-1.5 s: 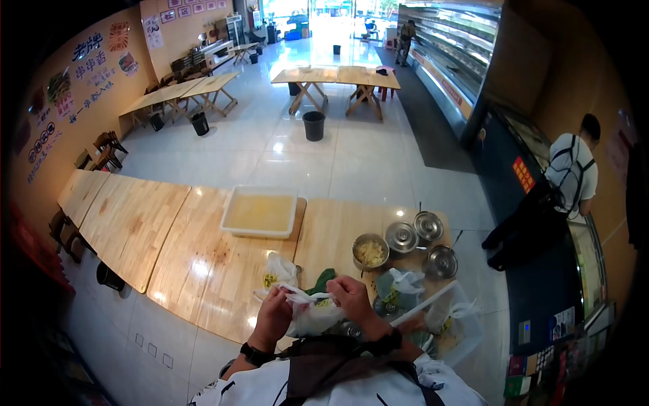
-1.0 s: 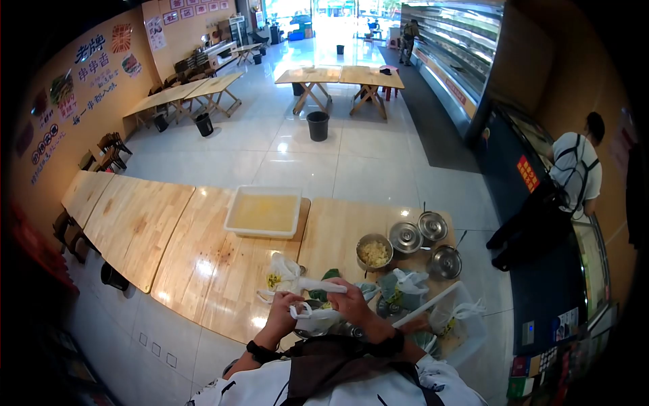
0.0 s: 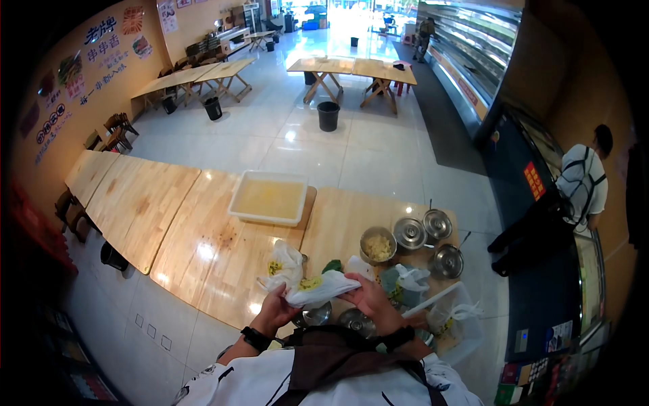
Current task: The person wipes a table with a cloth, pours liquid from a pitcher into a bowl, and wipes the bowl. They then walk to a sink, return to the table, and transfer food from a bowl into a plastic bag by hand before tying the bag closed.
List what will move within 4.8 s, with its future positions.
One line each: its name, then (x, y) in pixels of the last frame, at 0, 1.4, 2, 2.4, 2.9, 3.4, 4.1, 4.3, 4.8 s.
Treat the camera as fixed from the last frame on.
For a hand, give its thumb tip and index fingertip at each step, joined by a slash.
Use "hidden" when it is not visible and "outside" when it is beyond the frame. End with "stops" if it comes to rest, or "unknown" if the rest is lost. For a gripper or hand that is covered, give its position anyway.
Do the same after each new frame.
white plastic bag of chopped greens: (320, 290) (323, 309) (318, 325) (319, 327) (324, 328) (324, 317) (317, 321) (316, 319) (323, 317)
left hand: (286, 282)/(296, 281) (304, 316)/(309, 311) (287, 322)/(289, 329) (289, 330)/(287, 326) (290, 319)/(295, 325) (299, 317)/(305, 309) (304, 320)/(309, 323) (305, 318)/(310, 315) (311, 322)/(314, 316)
right hand: (357, 274)/(345, 274) (351, 285)/(340, 284) (337, 320)/(330, 316) (343, 324)/(343, 320) (350, 319)/(349, 319) (348, 309)/(343, 307) (329, 308)/(324, 311) (328, 309)/(323, 310) (334, 311)/(330, 308)

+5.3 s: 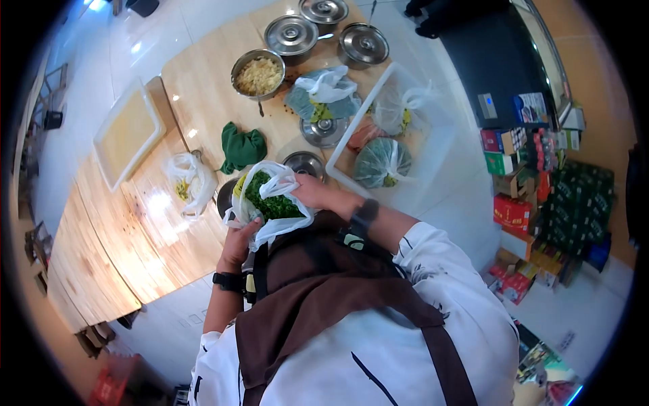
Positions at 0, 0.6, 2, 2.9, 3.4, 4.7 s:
white plastic bag of chopped greens: (270, 201) (267, 157) (281, 148) stops
pale green plastic bag of chopped greens: (382, 163) (382, 163) (379, 161) (439, 129) (323, 206) (320, 177)
left hand: (258, 217)/(256, 205) (241, 174)/(246, 170) (266, 179)/(254, 159) (269, 180)/(264, 161) (329, 210)/(341, 180) (327, 209)/(325, 203)
right hand: (283, 187)/(276, 180) (305, 149)/(306, 129) (395, 153)/(399, 146) (451, 147)/(451, 140) (339, 202)/(341, 186) (348, 187)/(350, 180)

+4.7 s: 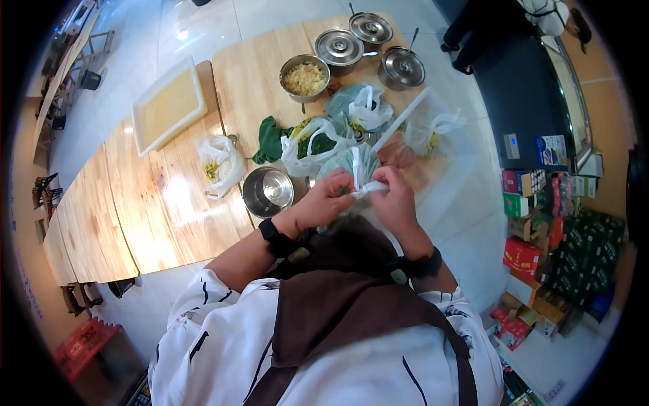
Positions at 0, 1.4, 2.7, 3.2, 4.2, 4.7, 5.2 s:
pale green plastic bag of chopped greens: (350, 173) (340, 177) (325, 207) (320, 212) (315, 210) (315, 204) (319, 202)
left hand: (353, 196)/(353, 191) (349, 227)/(355, 202) (309, 209)/(311, 211) (312, 221)/(312, 205) (282, 210)/(290, 209) (290, 212)/(297, 209) (305, 217)/(299, 206)
right hand: (375, 181)/(379, 174) (378, 189)/(379, 185) (338, 204)/(337, 204) (320, 209)/(316, 208) (333, 197)/(329, 188) (315, 198)/(310, 192) (315, 207)/(315, 206)

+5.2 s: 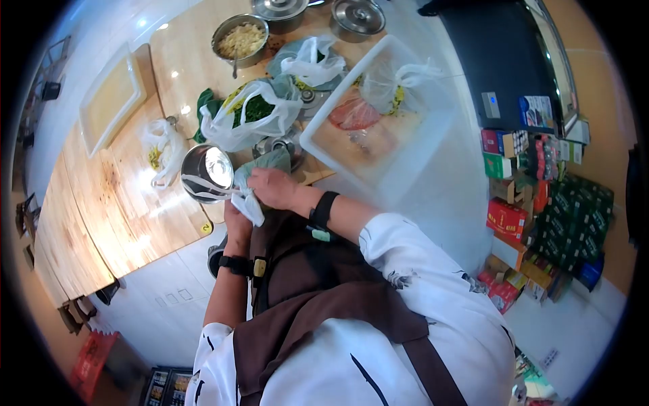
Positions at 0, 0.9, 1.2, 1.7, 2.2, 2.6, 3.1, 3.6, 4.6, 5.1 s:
pale green plastic bag of chopped greens: (262, 179) (263, 168) (261, 174) (253, 190) (259, 188) (256, 186) (258, 205) (229, 216) (216, 211) (208, 210)
left hand: (249, 198)/(242, 186) (236, 186)/(231, 187) (218, 202)/(219, 197) (214, 207)/(227, 194) (230, 204)/(233, 204) (221, 201)/(229, 200) (221, 214)/(235, 209) (189, 214)/(214, 210) (182, 200)/(204, 193) (177, 196)/(199, 189)
right hand: (256, 185)/(256, 184) (280, 156)/(277, 152) (288, 156)/(285, 145) (269, 170)/(265, 152) (277, 154)/(274, 153) (279, 155)/(280, 139) (270, 164)/(265, 169) (228, 169)/(225, 176) (218, 165)/(223, 173) (211, 161)/(213, 170)

